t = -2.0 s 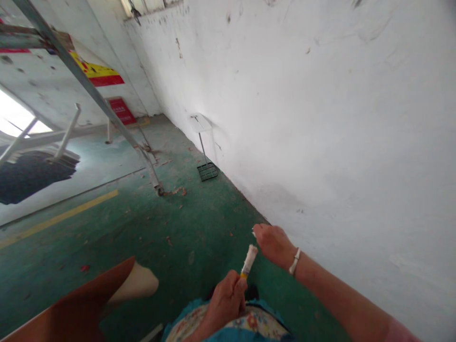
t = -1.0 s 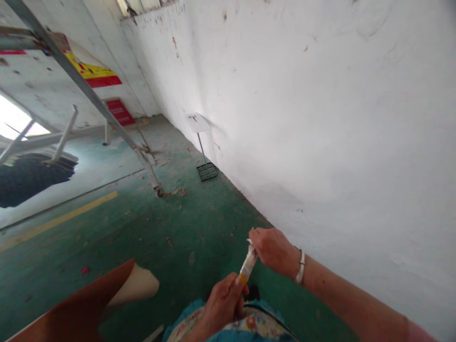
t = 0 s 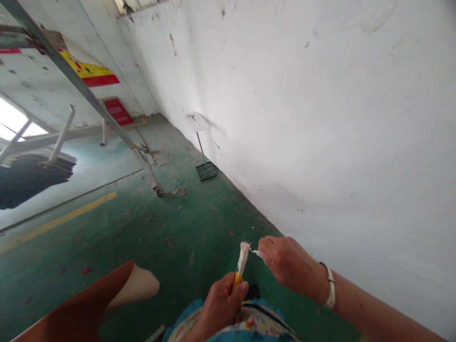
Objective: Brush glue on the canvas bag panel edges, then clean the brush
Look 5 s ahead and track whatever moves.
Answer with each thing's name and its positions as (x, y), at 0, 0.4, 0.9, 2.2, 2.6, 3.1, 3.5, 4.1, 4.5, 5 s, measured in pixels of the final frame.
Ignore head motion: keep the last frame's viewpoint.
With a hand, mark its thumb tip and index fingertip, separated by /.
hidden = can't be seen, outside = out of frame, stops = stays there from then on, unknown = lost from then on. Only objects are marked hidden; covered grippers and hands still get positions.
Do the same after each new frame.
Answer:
small blade with white wrapped grip: (259, 254) (267, 232) (253, 251) (251, 254) (258, 237) (265, 231) (262, 234) (265, 236) (251, 253) (265, 243)
left hand: (249, 283)/(240, 295) (247, 283)/(246, 301) (250, 284)/(249, 301) (247, 279)/(244, 296) (244, 278)/(244, 297) (248, 283)/(248, 302) (250, 285)/(245, 302) (245, 286)/(238, 300) (246, 289)/(239, 302) (246, 281)/(242, 296)
right hand: (264, 252)/(265, 260) (270, 234)/(270, 240) (264, 248)/(259, 252) (254, 255)/(254, 259) (263, 235)/(265, 240) (265, 233)/(267, 238) (265, 236)/(265, 240) (267, 237)/(268, 242) (258, 249)/(257, 252) (263, 243)/(264, 252)

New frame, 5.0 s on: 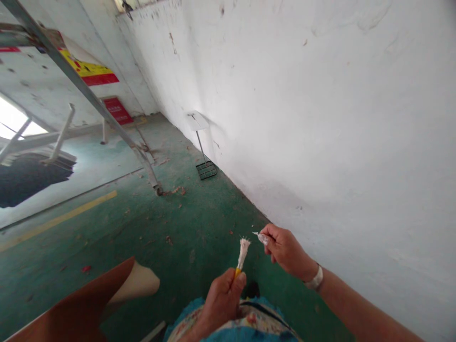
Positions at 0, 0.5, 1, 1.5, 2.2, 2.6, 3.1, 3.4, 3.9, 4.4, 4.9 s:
small glue brush with yellow handle: (239, 266) (243, 260) (246, 264) (243, 265) (229, 261) (237, 254) (242, 263) (243, 263) stops
small blade with white wrapped grip: (262, 237) (273, 241) (259, 249) (265, 256) (278, 261) (269, 260) (275, 234) (263, 253) (265, 253) (266, 254) (272, 247)
left hand: (244, 274)/(240, 288) (241, 266)/(246, 276) (245, 270)/(243, 284) (243, 276)/(238, 288) (231, 271)/(232, 266) (236, 264)/(237, 269) (241, 272)/(236, 283) (240, 272)/(236, 282) (239, 270)/(242, 273) (236, 268)/(240, 264) (238, 268)/(239, 271)
right hand: (261, 238)/(261, 246) (271, 240)/(268, 245) (263, 252)/(260, 259) (270, 253)/(269, 264) (281, 263)/(277, 269) (274, 264)/(269, 266) (279, 238)/(278, 247) (267, 251)/(266, 262) (270, 252)/(269, 263) (273, 254)/(273, 264) (278, 247)/(280, 257)

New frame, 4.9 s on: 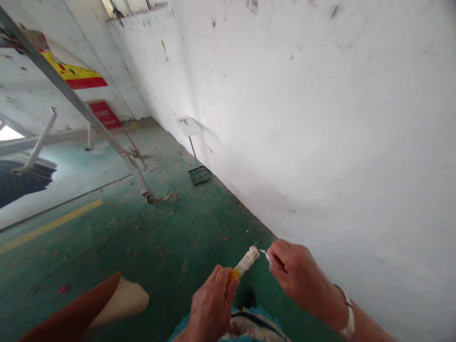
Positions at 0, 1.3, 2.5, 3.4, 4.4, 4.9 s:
small glue brush with yellow handle: (240, 270) (243, 276) (247, 276) (247, 271) (242, 271) (247, 272)
small blade with white wrapped grip: (267, 256) (273, 247) (269, 271) (263, 267) (268, 249) (262, 251)
left hand: (233, 279)/(234, 283) (235, 285)/(235, 290) (240, 285)/(240, 293) (241, 282)/(240, 290) (241, 281)/(236, 290) (248, 280)/(241, 292)
right hand: (273, 255)/(275, 265) (277, 251)/(277, 260) (274, 265)/(274, 275) (268, 269)/(266, 278) (275, 247)/(276, 256) (270, 253)/(266, 258)

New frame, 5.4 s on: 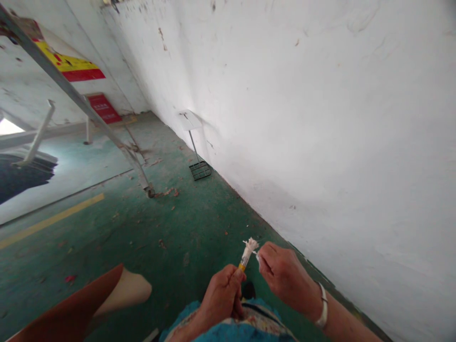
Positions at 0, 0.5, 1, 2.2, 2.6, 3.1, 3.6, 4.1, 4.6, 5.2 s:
small glue brush with yellow handle: (244, 263) (247, 270) (245, 269) (246, 272) (245, 270) (245, 270) (246, 271) (246, 267) (241, 259) (236, 241)
small blade with white wrapped grip: (257, 257) (265, 237) (256, 253) (263, 262) (274, 241) (271, 246) (260, 259) (265, 248) (273, 237) (273, 236)
left hand: (244, 268)/(243, 281) (245, 274)/(243, 290) (245, 275)/(240, 291) (244, 272)/(248, 288) (242, 275)/(243, 291) (241, 278)/(239, 295) (239, 281)/(238, 295) (238, 278)/(238, 285) (234, 272)/(233, 269) (238, 249)/(234, 255)
right hand: (262, 257)/(262, 267) (273, 242)/(269, 247) (264, 254)/(261, 259) (267, 260)/(267, 270) (276, 244)/(278, 255) (273, 245)/(276, 256) (266, 255)/(268, 263) (272, 248)/(271, 255) (273, 235)/(273, 245) (270, 234)/(269, 240)

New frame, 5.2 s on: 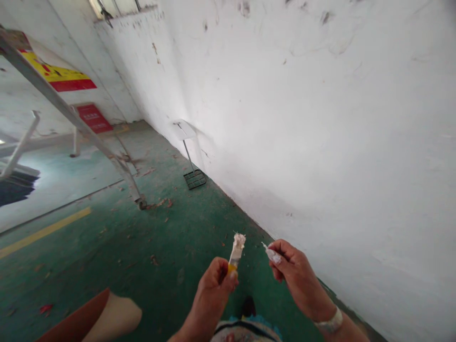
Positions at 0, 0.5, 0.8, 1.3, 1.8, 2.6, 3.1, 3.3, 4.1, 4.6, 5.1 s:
small glue brush with yellow handle: (234, 261) (254, 252) (262, 263) (267, 277) (267, 281) (281, 284) (271, 287) (269, 289) (270, 293) (298, 306) (295, 310)
small blade with white wrapped grip: (273, 255) (270, 256) (269, 257) (277, 269) (279, 275) (285, 272) (281, 276) (279, 277) (277, 280) (280, 289) hidden
left hand: (237, 271)/(233, 277) (260, 266)/(257, 261) (250, 272)/(239, 242) (248, 283)/(246, 287) (238, 275)/(244, 276) (228, 258)/(238, 251) (250, 286)/(247, 289) (242, 276)/(234, 285) (246, 283)/(240, 289) (212, 252)/(224, 255) outside
right hand: (270, 253)/(268, 258) (254, 255)/(250, 260) (270, 257)/(264, 262) (277, 267)/(273, 270) (281, 274)/(278, 274) (281, 273)/(279, 279) (281, 275)/(278, 277) (281, 277)/(278, 280) (274, 280)/(276, 289) (279, 288)/(276, 293) (276, 292)/(278, 298)

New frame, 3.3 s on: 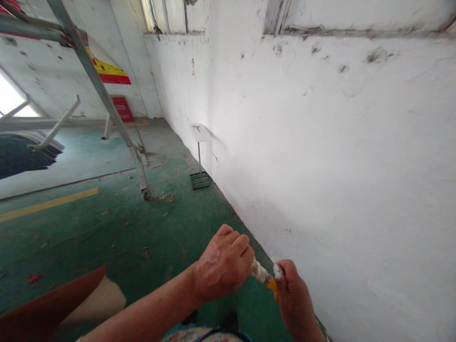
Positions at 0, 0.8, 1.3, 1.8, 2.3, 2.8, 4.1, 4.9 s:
small glue brush with yellow handle: (267, 279) (268, 282) (292, 292) (290, 293) (285, 298) (281, 302) (282, 280) (280, 291)
left hand: (252, 253)/(243, 261) (253, 262)/(246, 266) (228, 231)/(236, 237) (269, 294)/(290, 295) (279, 322)/(290, 319) (274, 306)/(278, 319) (217, 205)/(214, 208) (276, 282)/(283, 277)
right hand: (279, 269)/(276, 274) (273, 271)/(273, 281) (278, 274)/(274, 280) (276, 276)/(276, 284) unknown

